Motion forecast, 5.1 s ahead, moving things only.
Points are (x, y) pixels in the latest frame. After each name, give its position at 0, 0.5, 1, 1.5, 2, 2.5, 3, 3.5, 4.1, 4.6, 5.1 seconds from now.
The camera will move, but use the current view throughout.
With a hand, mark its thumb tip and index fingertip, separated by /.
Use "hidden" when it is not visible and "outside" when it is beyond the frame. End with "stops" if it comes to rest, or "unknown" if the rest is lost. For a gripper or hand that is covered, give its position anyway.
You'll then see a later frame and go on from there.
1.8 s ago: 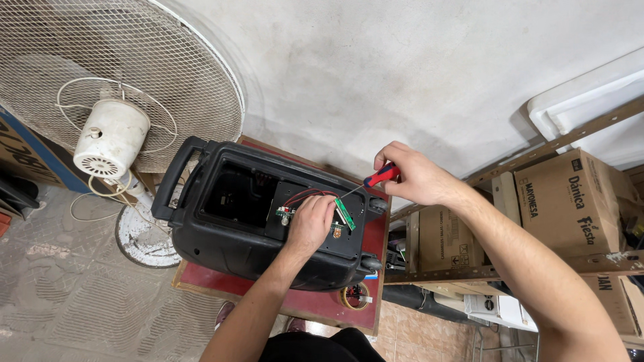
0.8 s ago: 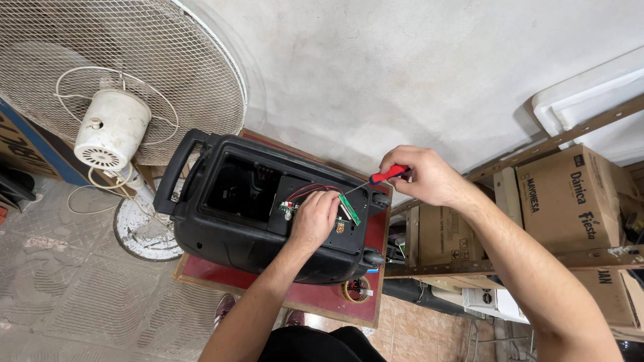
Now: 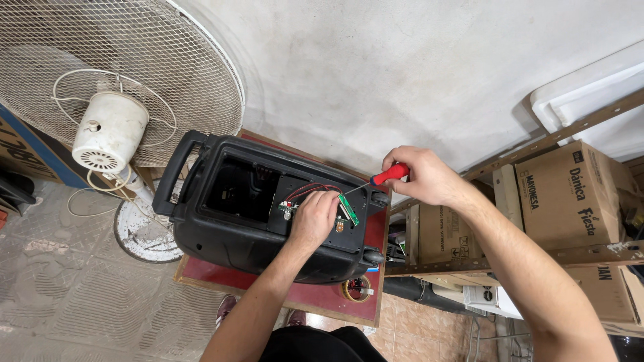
red-handled screwdriver: (381, 178) (379, 181) (380, 177) (377, 175) (377, 178) (379, 179) (381, 181) (361, 197) (355, 191) (365, 189) (398, 214)
small green circuit board: (348, 209) (346, 209) (346, 209) (346, 210) (345, 208) (344, 209) (341, 208) (346, 206) (347, 206) (350, 197) (352, 190)
left hand: (337, 199)/(337, 194) (335, 198)/(336, 193) (335, 197)/(337, 193) (336, 198)/(338, 193) (334, 196)/(336, 191) (335, 197)/(337, 192) (332, 196)/(334, 191) (336, 192)/(338, 188) (340, 201)/(345, 194) (347, 211)/(351, 208) (346, 202)/(348, 198)
right hand: (387, 184)/(384, 169) (380, 165)/(391, 171) (382, 176)/(385, 168) (380, 179)/(380, 169) (377, 168)/(387, 172) (377, 186)/(378, 176) (378, 191)/(384, 182) (352, 203)/(357, 191) (348, 200)/(358, 194) (364, 199)/(371, 191) (400, 221)/(397, 209)

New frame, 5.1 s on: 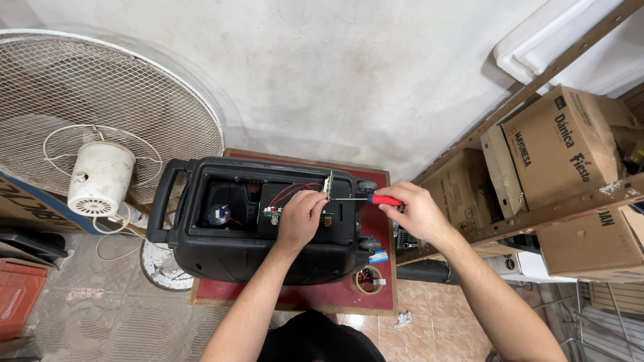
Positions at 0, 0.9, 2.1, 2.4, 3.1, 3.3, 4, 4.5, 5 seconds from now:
red-handled screwdriver: (377, 199) (377, 202) (387, 210) (398, 230) (389, 303) (383, 303) hidden hidden (381, 300)
small green circuit board: (329, 186) (329, 187) (331, 191) (335, 194) (336, 196) (338, 196) (337, 196) (333, 193) (328, 187)
left hand: (325, 199)/(327, 194) (326, 200)/(328, 199) (333, 206)/(333, 204) (334, 209)/(335, 206) (333, 211)/(334, 209) (335, 212)/(336, 210) (336, 211)/(337, 208) (330, 207)/(331, 204) (324, 199)/(325, 197)
right hand: (381, 206)/(376, 195) (380, 209)/(375, 198) (388, 214)/(384, 208) (398, 234)/(397, 229) (392, 299)/(394, 301) (385, 298)/(390, 301) (377, 286)/(376, 283) (375, 284)/(374, 283) (393, 255)/(397, 251)

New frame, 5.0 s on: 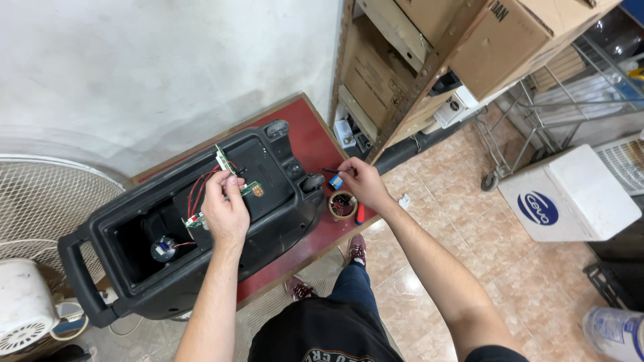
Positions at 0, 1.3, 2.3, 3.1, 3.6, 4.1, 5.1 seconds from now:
small green circuit board: (224, 162) (226, 168) (226, 167) (233, 168) (243, 163) (256, 166) (264, 174)
left hand: (229, 177)/(230, 173) (236, 183)/(235, 177) (236, 183)/(235, 178) (243, 185)/(242, 182) (245, 187)/(240, 183) (241, 184)/(241, 174) (269, 199)/(264, 187)
right hand: (340, 175)/(341, 170) (267, 194)/(269, 187) (265, 194)/(265, 181) (265, 180)/(265, 177) (253, 172)/(249, 157) (267, 161)/(255, 164) (270, 174)/(263, 164)

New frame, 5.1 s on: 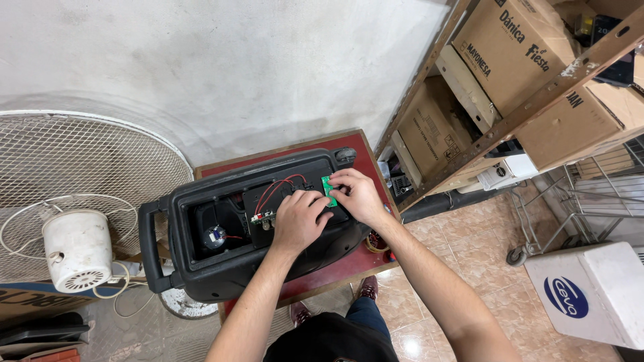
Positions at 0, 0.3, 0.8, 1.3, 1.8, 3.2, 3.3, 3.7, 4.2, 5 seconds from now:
black control panel with circuit board and red wires: (292, 202) (292, 202) (294, 201) (296, 192) (315, 176) (323, 161) (323, 162) (326, 160) (329, 162) (331, 163)
small green circuit board: (329, 190) (328, 192) (330, 191) (336, 193) (344, 190) (327, 192) (327, 192) (327, 195) (326, 199) (326, 202)
left hand: (328, 213)/(329, 202) (329, 212)/(329, 203) (329, 207)/(331, 206) (329, 204)/(328, 198) (335, 186)/(325, 164) (329, 198)/(330, 172) (328, 197)/(327, 173) (326, 200)/(327, 181) (330, 201)/(331, 183) (327, 208)/(330, 195)
right hand: (332, 192)/(329, 182) (342, 191)/(342, 182) (329, 191)/(336, 183) (334, 194)/(341, 175) (344, 192)/(358, 178) (330, 201)/(340, 194) (328, 204)/(338, 194) (332, 210)/(337, 196) (334, 210)/(340, 196) (335, 210)/(342, 193)

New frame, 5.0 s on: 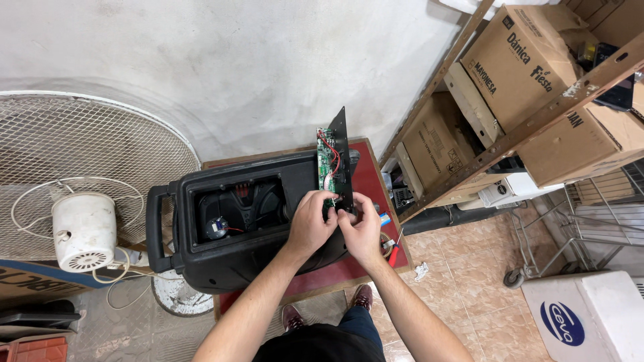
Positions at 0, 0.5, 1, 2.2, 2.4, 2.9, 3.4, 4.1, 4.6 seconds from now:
small green circuit board: (330, 202) (334, 197) (330, 200) (339, 191) (340, 193) (338, 195) (328, 185) (343, 197) (347, 198)
left hand: (331, 208)/(334, 196) (328, 203)/(336, 188) (320, 205)/(316, 197) (330, 204)/(337, 201) (331, 210)/(339, 199) (334, 210)/(341, 204) (325, 195)/(317, 186) (340, 202)/(335, 199) (341, 203)/(343, 197)
right hand: (338, 211)/(346, 195) (348, 203)/(357, 188) (349, 202)/(359, 188) (360, 200)/(359, 194) (351, 206)/(360, 192) stops

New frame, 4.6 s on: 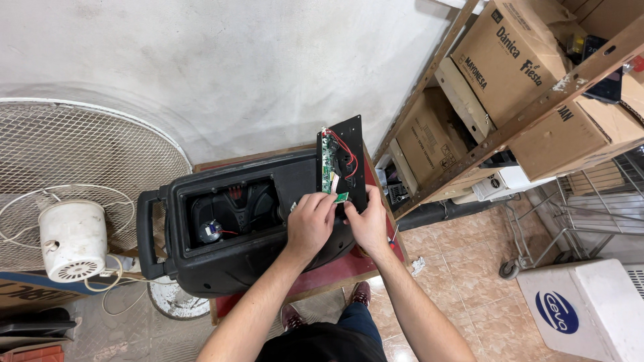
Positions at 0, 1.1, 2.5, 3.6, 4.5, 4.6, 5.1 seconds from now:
black control panel with circuit board and red wires: (342, 165) (332, 162) (317, 164) (322, 160) (336, 157) stops
small green circuit board: (340, 198) (326, 200) hidden hidden hidden hidden hidden
left hand: (334, 203)/(336, 197) (325, 203)/(325, 198) (316, 212)/(309, 193) (335, 209)/(328, 184) (358, 202)/(352, 177) (357, 203)/(350, 177) (355, 201)/(341, 184)
right hand: (349, 203)/(357, 190) (337, 206)/(344, 190) (323, 211)/(318, 198) (345, 206)/(336, 198) (358, 200)/(350, 191) stops

